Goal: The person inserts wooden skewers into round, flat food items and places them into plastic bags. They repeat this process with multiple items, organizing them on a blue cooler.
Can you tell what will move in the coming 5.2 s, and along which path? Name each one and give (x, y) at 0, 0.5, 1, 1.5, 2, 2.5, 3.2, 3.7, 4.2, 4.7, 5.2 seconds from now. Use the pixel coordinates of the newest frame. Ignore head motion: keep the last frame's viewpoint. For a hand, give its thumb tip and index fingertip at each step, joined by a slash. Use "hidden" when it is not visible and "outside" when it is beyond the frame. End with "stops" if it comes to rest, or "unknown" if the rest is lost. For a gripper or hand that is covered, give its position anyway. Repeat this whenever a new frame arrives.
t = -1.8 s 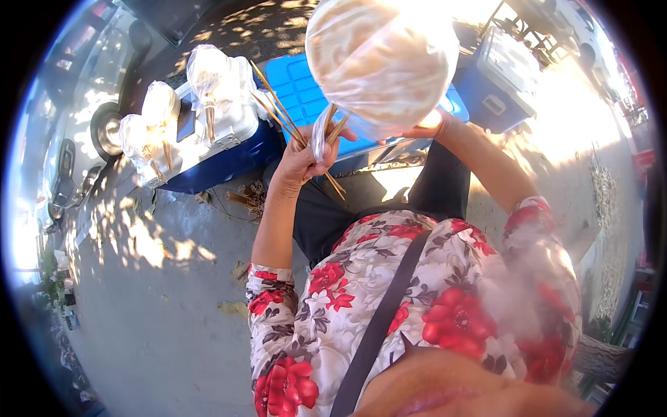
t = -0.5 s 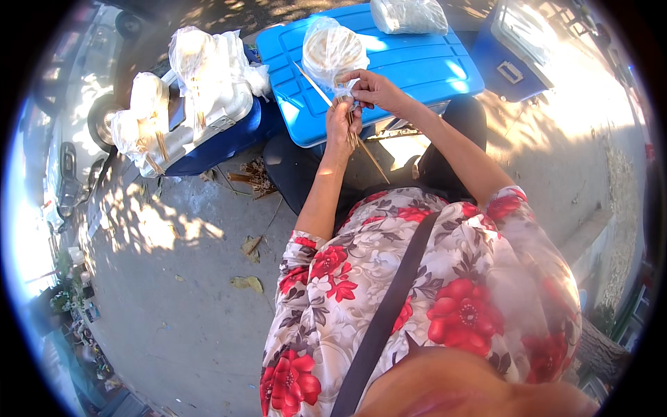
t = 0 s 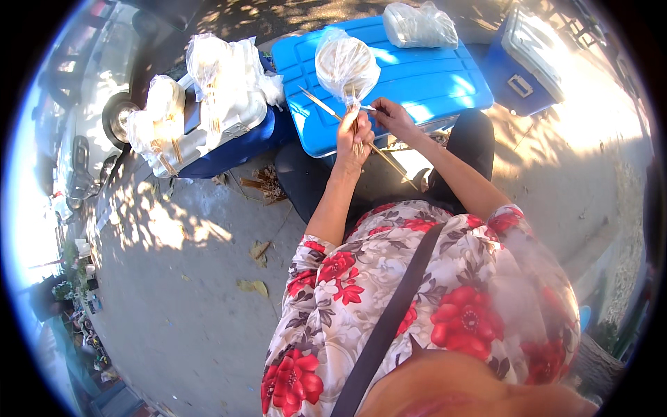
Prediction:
bagged bunch of skewered flatbreads: (346, 69) (292, 29) (292, 43) (302, 43) stops
bag of stacked flatbreads: (420, 27) (420, 27) (417, 31) (410, 80) (407, 77) (405, 84) (407, 81) (407, 81) (397, 76) (395, 84) (402, 83)
few wooden skewers: (356, 133) (309, 92) (319, 121) (344, 95) (398, 78) (384, 81) (341, 92) (387, 93) (373, 60) (416, 65) (380, 40)
left hand: (352, 110)/(357, 109) (305, 64)/(310, 67) (318, 87)/(324, 89) (366, 91)/(370, 86) (399, 92)/(396, 92) (387, 98)/(384, 99) (347, 70)/(356, 72) (353, 66)/(363, 64) (361, 65)/(356, 58) (338, 75)/(340, 78) (391, 90)/(399, 80)
right hand: (371, 112)/(370, 110) (402, 66)/(398, 63) (426, 28)/(426, 20) (409, 92)/(406, 87) (410, 92)/(407, 85) (447, 71)/(447, 73) (369, 121)/(372, 118) (428, 112)/(420, 116) (405, 81)/(405, 82) (437, 87)/(435, 80) (405, 70)/(404, 67)

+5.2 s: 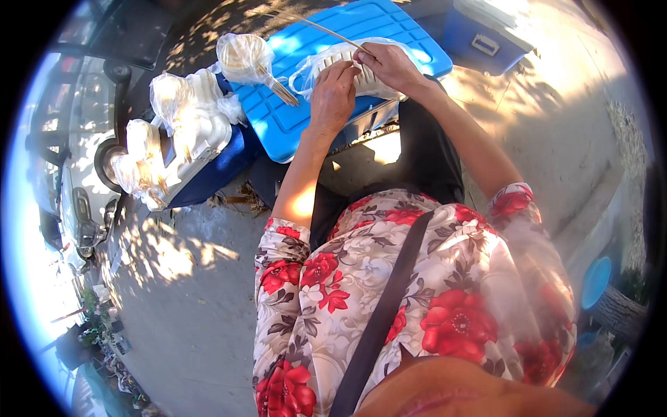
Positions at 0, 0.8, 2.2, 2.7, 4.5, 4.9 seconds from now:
bag of stacked flatbreads: (360, 71) (373, 75) (362, 75) (367, 69) (355, 74) (355, 74)
few wooden skewers: (328, 32) (303, 53) (310, 38) (302, 40) (354, 117) (350, 113)
round flatbread: hidden hidden (329, 76) (323, 77) (263, 99) (282, 96)
left hand: (351, 80)/(356, 68) (327, 84)/(323, 67) (327, 92)/(323, 86) (321, 74)/(314, 67) (246, 111)/(243, 102) (265, 109)/(264, 95)
right hand: (361, 56)/(360, 53) (356, 65)/(346, 57) (351, 55)/(350, 53) (341, 59)/(339, 56) (392, 154)/(373, 139) (380, 149)/(363, 136)

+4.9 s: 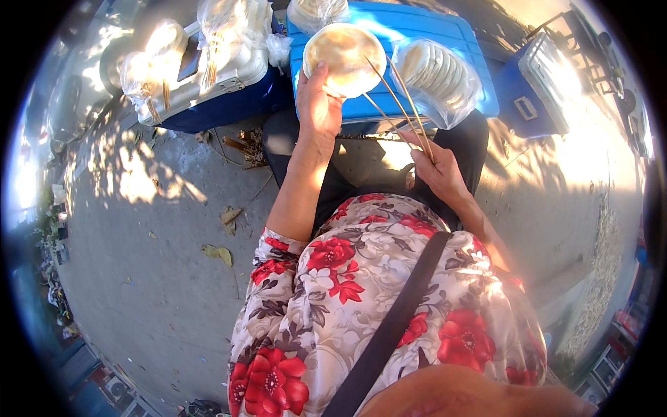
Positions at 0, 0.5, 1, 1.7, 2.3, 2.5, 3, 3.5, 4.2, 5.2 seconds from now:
few wooden skewers: (402, 109) (403, 109) (401, 100) (393, 120) (387, 117) (387, 113) (395, 111) (387, 104) (396, 107) (305, 22)
round flatbread: (345, 60) (359, 72) (363, 76) (318, 68) (337, 74) (347, 77) (363, 87) (354, 87) (370, 77) outside
left hand: (324, 64)/(324, 50) (332, 65)/(337, 58) (337, 68)/(342, 62) (307, 65)/(303, 56) (326, 69)/(320, 59) (335, 70)/(332, 62) (353, 81)/(348, 69) (345, 85)/(342, 73) (256, 41)/(257, 41) (291, 71)/(281, 62)
right hand: (414, 155)/(403, 135) (412, 154)/(399, 134) (401, 138)/(386, 123) (428, 165)/(415, 147) (421, 159)/(411, 137) (414, 152)/(407, 129) (399, 132)/(392, 122) (398, 126)/(392, 130) (406, 123)/(397, 135) (300, 37)/(301, 41)

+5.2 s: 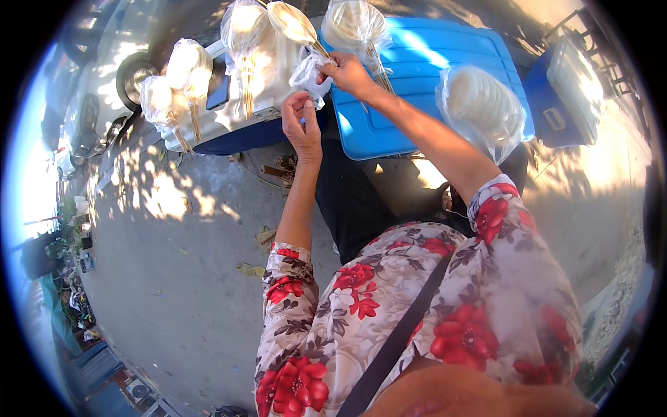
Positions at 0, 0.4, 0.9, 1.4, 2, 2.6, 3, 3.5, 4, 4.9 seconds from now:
few wooden skewers: (321, 51) (339, 46) (409, 78) (402, 98) (415, 105) (387, 103) (374, 109) (396, 127) (408, 109) (407, 117)
round flatbread: (292, 23) (320, 14) (395, 21) (364, 62) (393, 63) (382, 60) (355, 77) (375, 87) (379, 69) (381, 77)
thin clear plastic bag: (310, 76) (313, 64) (370, 85) (384, 112) (361, 101) (360, 140) (367, 161) (351, 149) (369, 139) (356, 131)
left hand: (312, 102)/(302, 93) (326, 81)/(320, 71) (322, 87)/(317, 72) (361, 83)/(355, 74) (310, 89)/(319, 79) (351, 156)/(363, 139) (335, 165)/(352, 148) (298, 150)/(290, 127) (370, 167)/(378, 152) (341, 138)/(326, 120)
right hand: (318, 67)/(319, 69) (331, 59)/(328, 61) (397, 86)/(388, 83) (404, 116)/(393, 111) (413, 116)/(404, 127) (379, 100)/(376, 111) (379, 117)/(375, 132) (387, 140)/(393, 143) (401, 122)/(405, 123) (399, 135)/(401, 127)

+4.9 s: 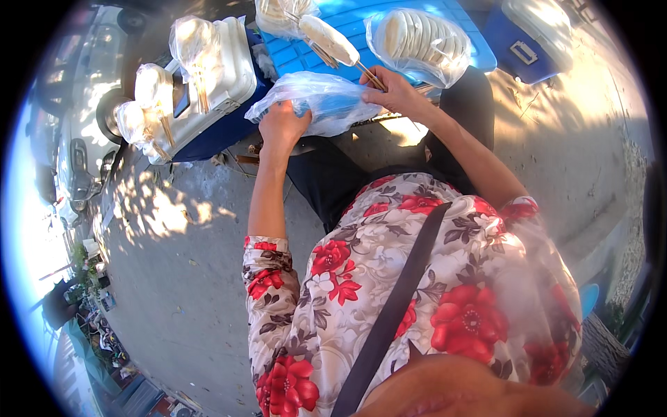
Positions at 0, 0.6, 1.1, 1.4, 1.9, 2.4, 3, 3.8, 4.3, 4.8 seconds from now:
few wooden skewers: (368, 74) (366, 66) (378, 102) (329, 87) (319, 75) (365, 80) (381, 98) (380, 107) (353, 104) (336, 47)
round flatbread: (329, 40) (322, 45) (329, 84) (277, 44) (276, 43) (315, 48) (338, 83) (338, 97) (316, 92) (315, 91)
thin clear plastic bag: (318, 102) (323, 94) (287, 126) (296, 116) (306, 101) (315, 105) (311, 109) (315, 87) (317, 78) (303, 75)
dry brown leaf with long stem: hidden hidden (209, 100) (209, 100) (220, 205) (268, 277) stops
left hand: (306, 113)/(288, 99) (287, 84)/(280, 73) (286, 77)/(279, 76) (291, 82)/(286, 79) (282, 111)/(261, 94) (282, 195)/(285, 187) (285, 83)/(277, 78) (275, 70)/(269, 66) (288, 67)/(276, 55) (307, 126)/(294, 119)
right hand: (363, 95)/(365, 86) (368, 79)/(369, 71) (386, 122)/(381, 110) (314, 115)/(312, 93) (313, 93)/(317, 96) (358, 93)/(361, 97) (399, 114)/(388, 95) (394, 120)/(382, 105) (369, 118)/(365, 117) (351, 68)/(350, 43)

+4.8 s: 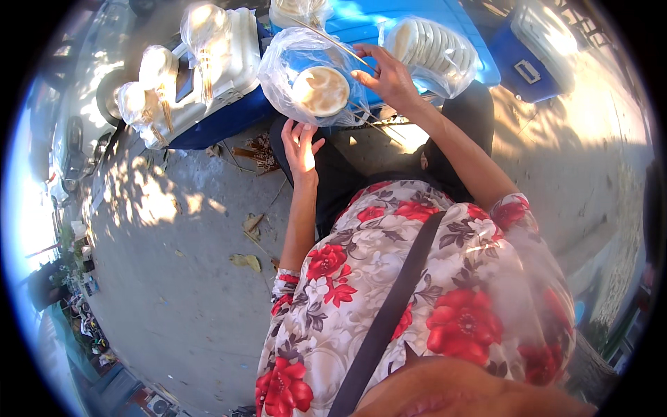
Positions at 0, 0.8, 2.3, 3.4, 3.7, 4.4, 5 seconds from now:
few wooden skewers: (344, 50) (309, 68) (256, 167) (289, 156) (296, 149) (294, 151) (289, 153)
round flatbread: (320, 92) (313, 98) (291, 40) stops
thin clear plastic bag: (311, 75) (298, 82) (268, 30) stops
left hand: (307, 127)/(294, 119) (330, 122)/(336, 120) (269, 167)/(284, 146) (305, 162)/(293, 156) (314, 160)/(301, 150) (307, 157)/(302, 152) (296, 160)/(294, 157)
right hand: (357, 72)/(358, 48) (356, 72)/(352, 48) (305, 179)/(307, 186) (296, 146)/(295, 149) (304, 147)/(303, 146) (298, 149)/(298, 147) (297, 134)/(297, 131)

